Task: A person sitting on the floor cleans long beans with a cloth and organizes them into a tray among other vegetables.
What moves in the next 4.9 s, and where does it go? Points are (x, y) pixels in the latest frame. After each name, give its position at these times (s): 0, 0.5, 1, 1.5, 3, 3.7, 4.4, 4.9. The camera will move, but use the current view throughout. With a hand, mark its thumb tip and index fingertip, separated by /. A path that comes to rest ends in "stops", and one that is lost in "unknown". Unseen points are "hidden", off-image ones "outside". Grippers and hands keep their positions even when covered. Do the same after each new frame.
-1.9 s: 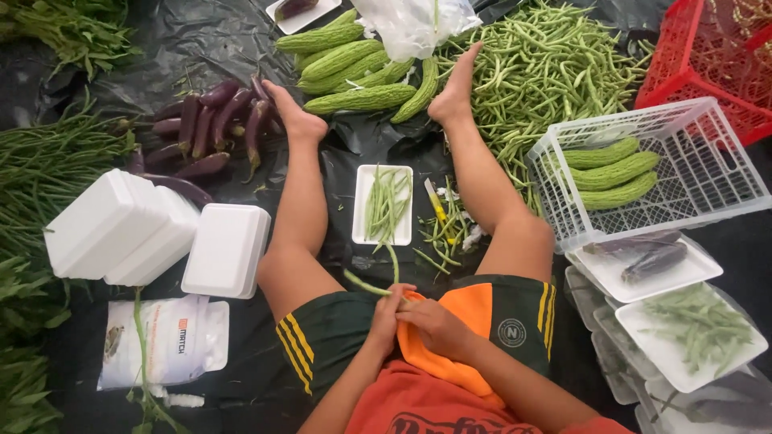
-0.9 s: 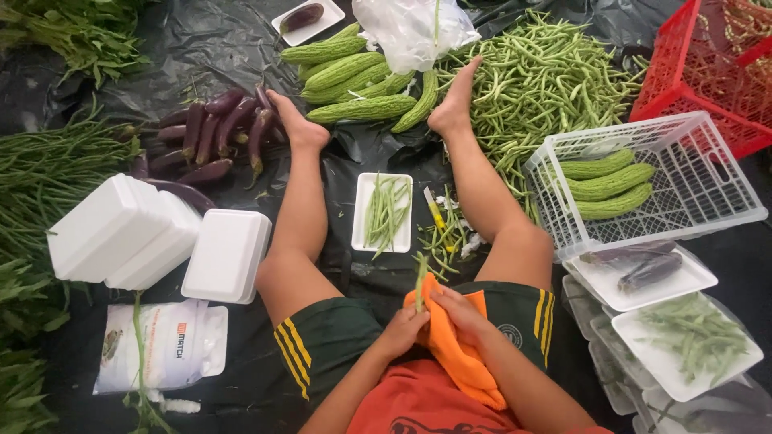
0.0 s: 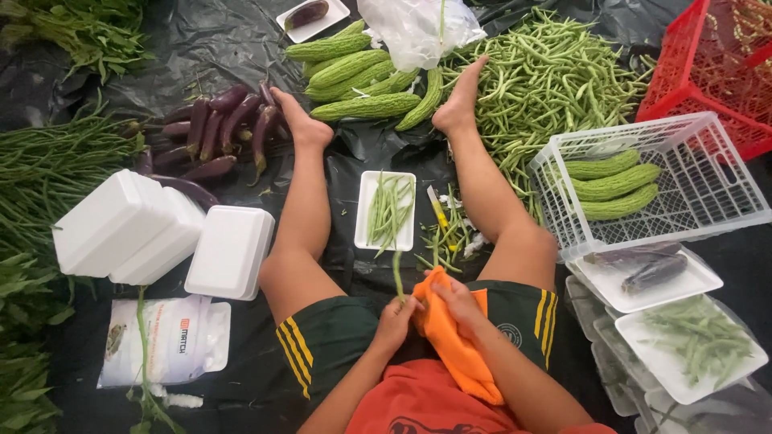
orange cloth: (454, 334) (454, 328) (458, 340) (463, 332) (448, 316) (448, 321) (453, 320) (457, 315)
small bunch of green beans: (401, 281) (390, 268) (380, 273) (375, 263) (349, 272) (372, 263) (411, 282) (418, 282)
left hand: (410, 300)/(418, 306) (400, 274)/(407, 278) (392, 275)/(403, 276) (376, 263)/(388, 263) (347, 266)/(359, 264) (385, 268)/(395, 268) (420, 299)/(416, 299) (425, 300)/(422, 306)
right hand: (492, 57)/(461, 61) (490, 54)/(464, 62) (503, 26)/(470, 61) (489, 34)/(459, 64) (492, 43)/(456, 62) (494, 51)/(456, 64) (493, 55)/(454, 63) (493, 58)/(452, 62)

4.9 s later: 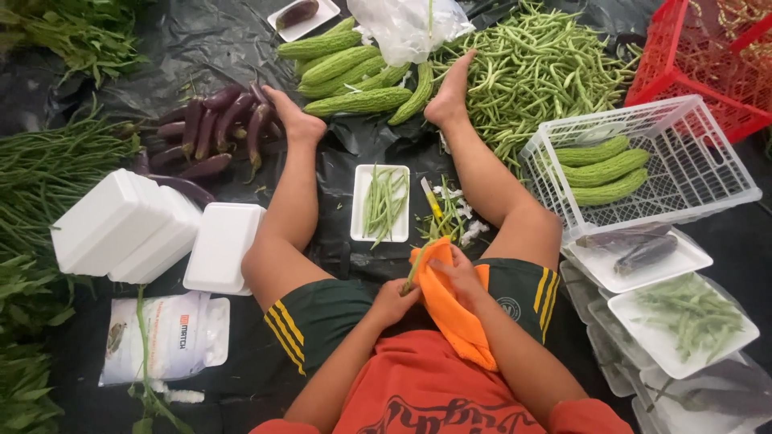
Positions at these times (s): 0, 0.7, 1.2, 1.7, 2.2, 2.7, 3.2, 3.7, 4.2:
orange cloth: (451, 303) (464, 291) (450, 306) (462, 295) (461, 294) (461, 295) (478, 291) (457, 309) (457, 302)
small bunch of green beans: (413, 272) (363, 248) (412, 256) (422, 278) (418, 278) (421, 285) (421, 275) (394, 262) (419, 273)
left hand: (419, 290)/(417, 296) (367, 264)/(367, 275) (413, 280)/(421, 283) (426, 321)/(406, 311) (420, 321)/(399, 306) (415, 313)/(397, 312) (416, 309)/(397, 306) (419, 278)/(410, 280) (424, 292)/(422, 301)
right hand: (479, 46)/(441, 54) (483, 48)/(442, 51) (482, 50)/(443, 52) (483, 51)/(441, 51) (483, 49)/(444, 53) (482, 49)/(438, 49) (489, 35)/(463, 62) stops

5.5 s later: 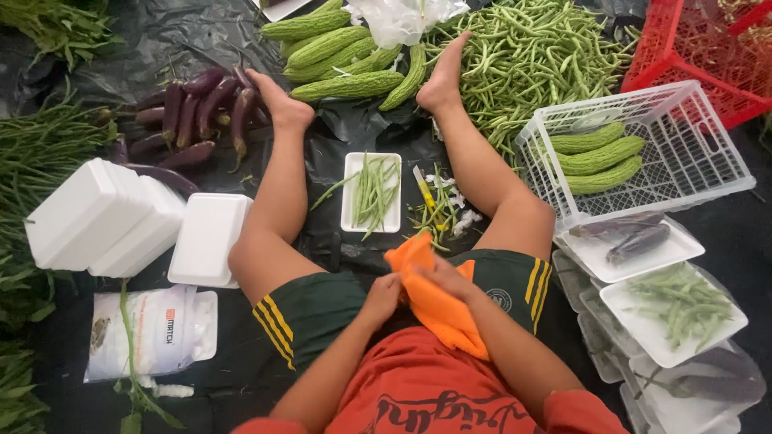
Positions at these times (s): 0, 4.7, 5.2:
small bunch of green beans: (399, 285) (352, 247) (389, 244)
left hand: (404, 277)/(409, 292) (349, 241)/(357, 237) (405, 256)/(405, 254)

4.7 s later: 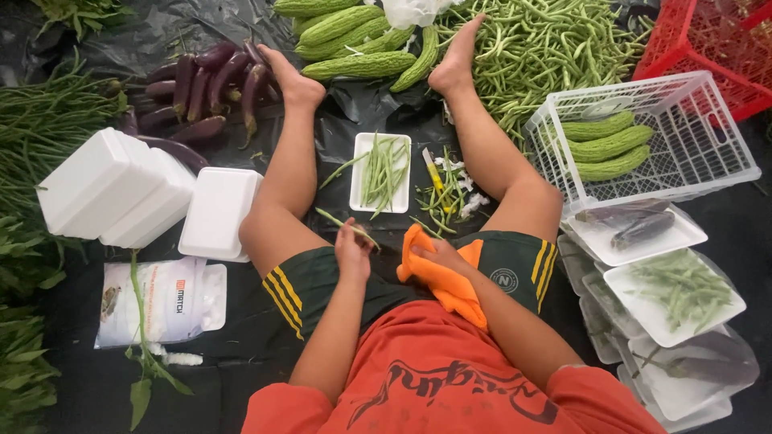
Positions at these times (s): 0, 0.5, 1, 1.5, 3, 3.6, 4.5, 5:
orange cloth: hidden hidden (437, 280) (437, 283) (439, 287) (439, 293) stops
small bunch of green beans: (350, 229) (387, 227) (366, 230) (364, 234) (377, 236) (370, 244) (355, 249) (386, 233)
left hand: (347, 223)/(355, 219) (403, 239)/(403, 238) (374, 234)/(378, 233) (365, 234)/(372, 231) (388, 245)/(392, 245) (371, 243)/(377, 241) (353, 241)/(356, 236) (393, 247)/(397, 243)

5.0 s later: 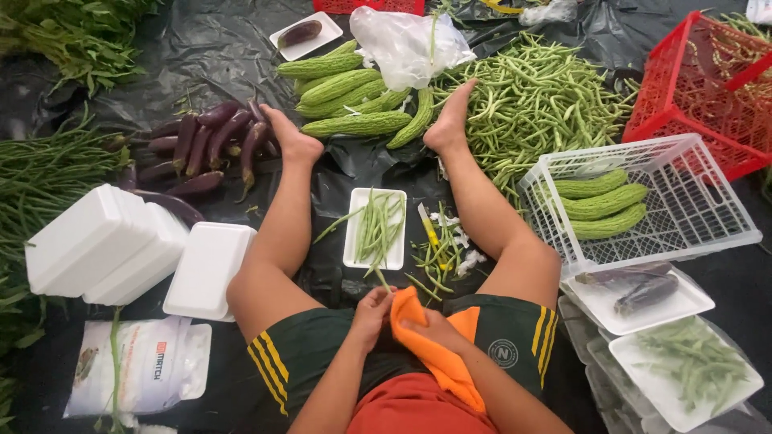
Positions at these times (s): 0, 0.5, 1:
small bunch of green beans: (382, 281) (371, 289) (374, 216)
left hand: (389, 296)/(394, 291) (366, 284)/(372, 275) (378, 221)/(365, 215)
right hand: (478, 78)/(435, 72) (480, 83)/(458, 86) (486, 60)/(461, 82)

